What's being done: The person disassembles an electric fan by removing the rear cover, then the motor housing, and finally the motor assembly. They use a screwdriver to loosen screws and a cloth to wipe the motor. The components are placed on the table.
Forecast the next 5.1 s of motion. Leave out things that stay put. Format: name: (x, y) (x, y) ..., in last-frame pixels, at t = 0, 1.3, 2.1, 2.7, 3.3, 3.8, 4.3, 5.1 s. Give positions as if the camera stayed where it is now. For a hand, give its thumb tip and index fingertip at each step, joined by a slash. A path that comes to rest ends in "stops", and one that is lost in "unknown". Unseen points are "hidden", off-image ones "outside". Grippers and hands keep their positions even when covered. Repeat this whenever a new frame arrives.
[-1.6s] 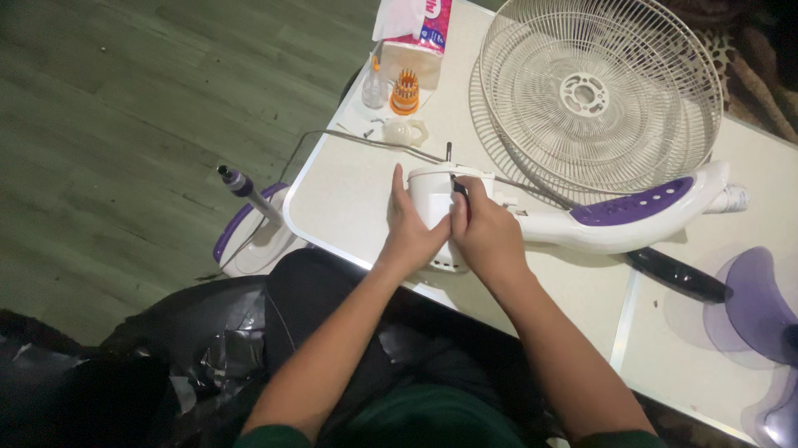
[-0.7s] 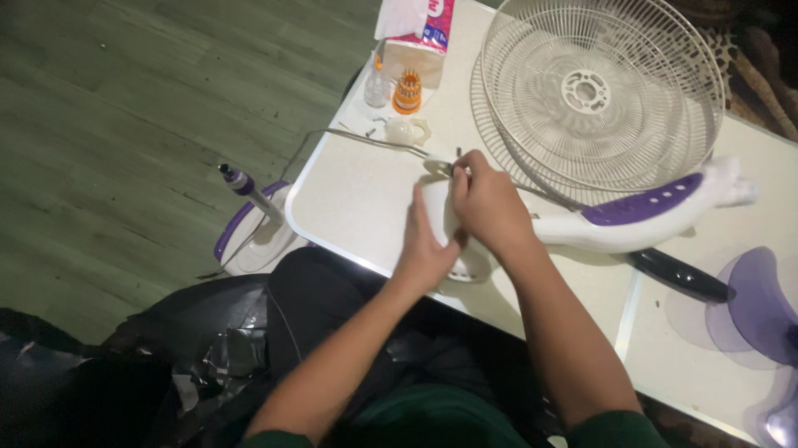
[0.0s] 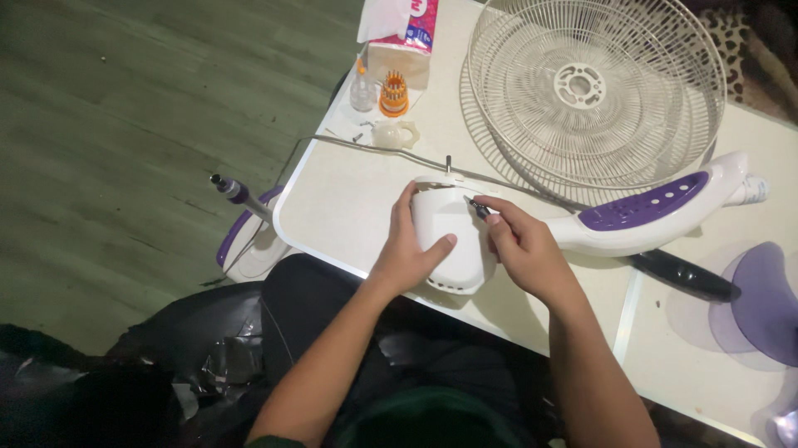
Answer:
red and black screwdriver: (485, 213) (516, 230) (498, 230) (488, 217) (494, 224) (491, 216) (496, 218) (496, 235)
white and purple fan body with motor: (589, 229) (602, 258) (589, 250) (573, 238) (570, 238) stops
left hand: (451, 239)/(408, 184) (444, 224)/(444, 194) (449, 230)/(435, 181) (472, 239)/(456, 186) (470, 236)/(453, 184) (468, 238)/(448, 185) (467, 241)/(450, 189) (460, 247)/(450, 187)
right hand: (489, 218)/(475, 202) (508, 237)/(504, 209) (498, 238)/(489, 218) (491, 226)/(489, 213) (492, 232)/(489, 217) (487, 219)/(489, 208) (487, 214)/(488, 208) (484, 230)/(489, 223)

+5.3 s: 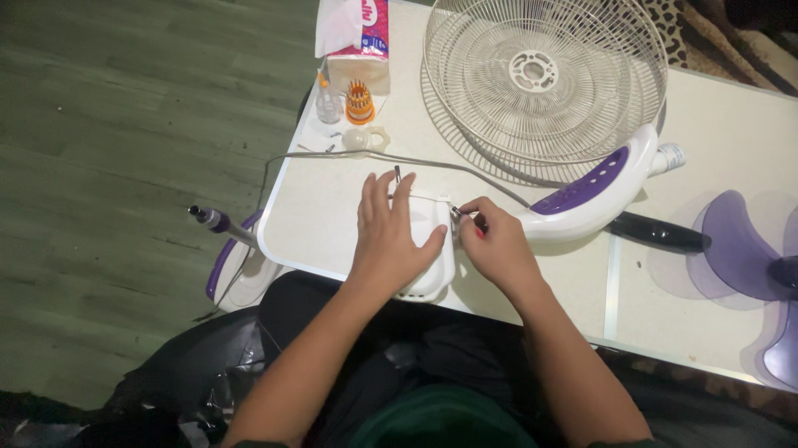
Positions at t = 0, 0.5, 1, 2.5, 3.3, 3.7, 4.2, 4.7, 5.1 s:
round cream motor cover plate: (414, 193) (410, 190) (407, 195) (408, 194) (399, 189) stops
red and black screwdriver: (476, 221) (472, 221) (474, 221) (463, 223) (456, 206) (451, 206) (471, 212) (463, 214) (462, 211)
white and purple fan body with motor: (544, 220) (544, 220) (544, 220) (544, 220) (544, 220) (534, 206) stops
left hand: (441, 231)/(408, 175) (430, 228)/(399, 178) (396, 204)/(393, 192) (406, 209)/(381, 209) (404, 226)/(389, 202) (404, 227)/(387, 201) (409, 226)/(383, 202) (444, 236)/(432, 213) (442, 240)/(434, 213)
right hand: (464, 220)/(463, 211) (463, 222)/(460, 206) (459, 226)/(467, 215) (461, 229)/(455, 209) (454, 210)/(448, 173) (454, 213)/(446, 186) (464, 213)/(459, 195) (457, 217)/(455, 202) (457, 217)/(450, 196)

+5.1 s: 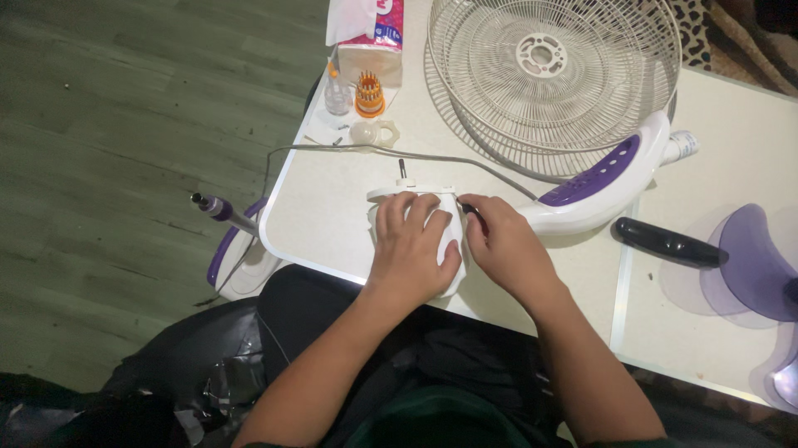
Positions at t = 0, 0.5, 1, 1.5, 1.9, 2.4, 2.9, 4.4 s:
red and black screwdriver: (475, 215) (473, 210) (467, 213) (466, 208) (460, 204) (460, 191) (453, 181) (451, 194)
right hand: (470, 221)/(463, 200) (464, 215)/(460, 194) (464, 216)/(457, 196) (458, 209)/(458, 190) (453, 208)/(454, 196) (450, 192)/(449, 189) (453, 186)/(445, 186) (438, 197)/(442, 189)

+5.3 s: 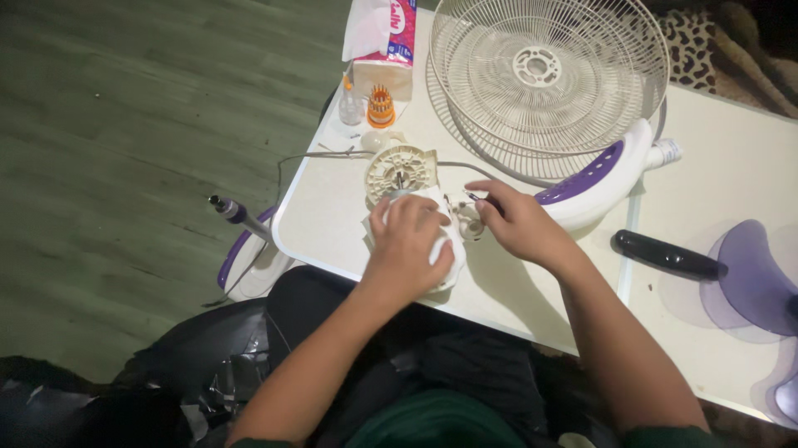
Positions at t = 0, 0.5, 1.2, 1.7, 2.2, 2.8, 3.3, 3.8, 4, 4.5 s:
white plastic motor housing: (424, 239) (416, 237) (414, 239) (407, 238) (407, 238) (407, 239) (406, 248) (413, 248) stops
round cream motor cover plate: (400, 177) (400, 177) (400, 177) (400, 171) (393, 169) (393, 169) (366, 136) (351, 181) (363, 189) (372, 193)
red and black screwdriver: (487, 202) (526, 213) (522, 188) (478, 179) (470, 180) (473, 192) (477, 207) stops
white and purple fan body with motor: (551, 209) (551, 209) (551, 209) (551, 209) (551, 209) (543, 210) (543, 219) (549, 223) (552, 228) (558, 236)
left hand: (449, 246)/(445, 224) (412, 208)/(412, 182) (423, 208)/(424, 182) (390, 175)/(378, 153) (369, 173)/(373, 168) (368, 163)/(371, 158) (341, 140)/(337, 130) (330, 183)/(319, 174) (335, 198)/(324, 183) (427, 273)/(372, 221)
right hand: (480, 206)/(469, 188) (496, 221)/(493, 203) (482, 191)/(478, 173) (446, 189)/(446, 176) (454, 185)/(449, 183) (452, 230)/(452, 194) (465, 248)/(449, 199) (469, 248)/(458, 200) (473, 250)/(462, 202) (473, 255)/(472, 209)

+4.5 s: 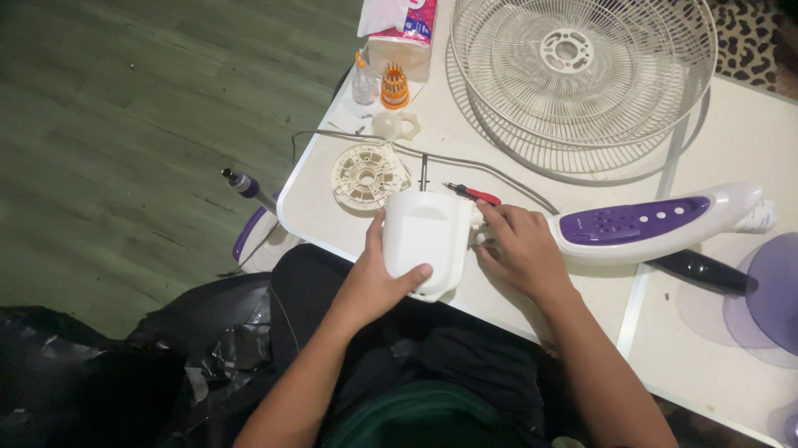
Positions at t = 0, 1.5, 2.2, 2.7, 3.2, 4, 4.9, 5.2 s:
white plastic motor housing: (426, 241) (411, 259) (333, 198) (442, 92) (513, 65) (519, 64) (535, 60) (535, 60)
white and purple fan body with motor: (571, 236) (605, 274) (648, 295) (629, 303) (630, 306) (626, 303) (621, 304) (620, 307)
left hand: (430, 267)/(379, 210) (401, 301)/(368, 222) (334, 242)/(280, 182) (426, 132)/(398, 58) (527, 70)/(544, 6) (529, 67)/(541, 14) (377, 164)/(352, 128) (349, 200)/(319, 176)
right hand: (481, 251)/(482, 203) (508, 248)/(543, 194) (554, 244)/(601, 198) (527, 273)/(553, 228) (524, 279)/(546, 236) (521, 268)/(548, 227) (524, 260)/(552, 223) (525, 268)/(549, 228)

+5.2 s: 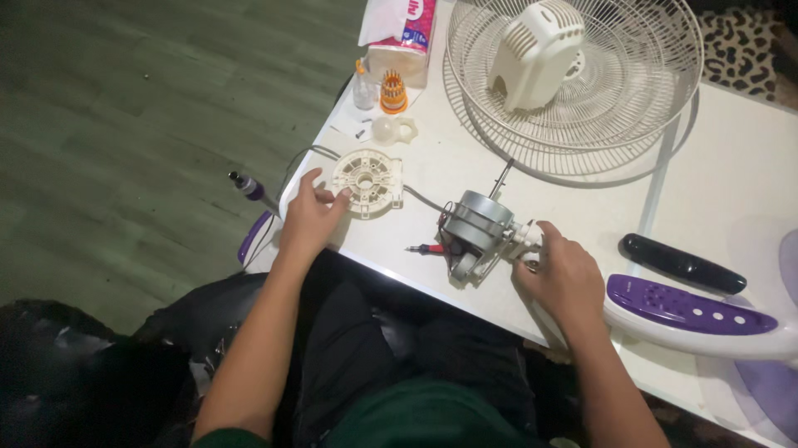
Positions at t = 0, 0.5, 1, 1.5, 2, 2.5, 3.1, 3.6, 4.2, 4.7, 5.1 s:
round cream motor cover plate: (367, 183) (365, 184) (412, 139) (429, 145) (429, 144) (430, 142) (494, 94) (482, 103) stops
red and black screwdriver: (431, 249) (431, 249) (431, 249) (431, 249) (431, 249) (431, 249) (431, 249) (431, 249) (484, 264) (460, 318) (413, 322)
left hand: (346, 197)/(317, 175) (339, 197)/(331, 178) (394, 151)/(376, 131) (410, 145)/(396, 130) (399, 174)/(396, 151) (409, 154)/(394, 135) (461, 79)/(470, 67) (451, 103)/(461, 78) (431, 258)/(427, 242) (422, 248)/(421, 237) (391, 229)/(387, 223)

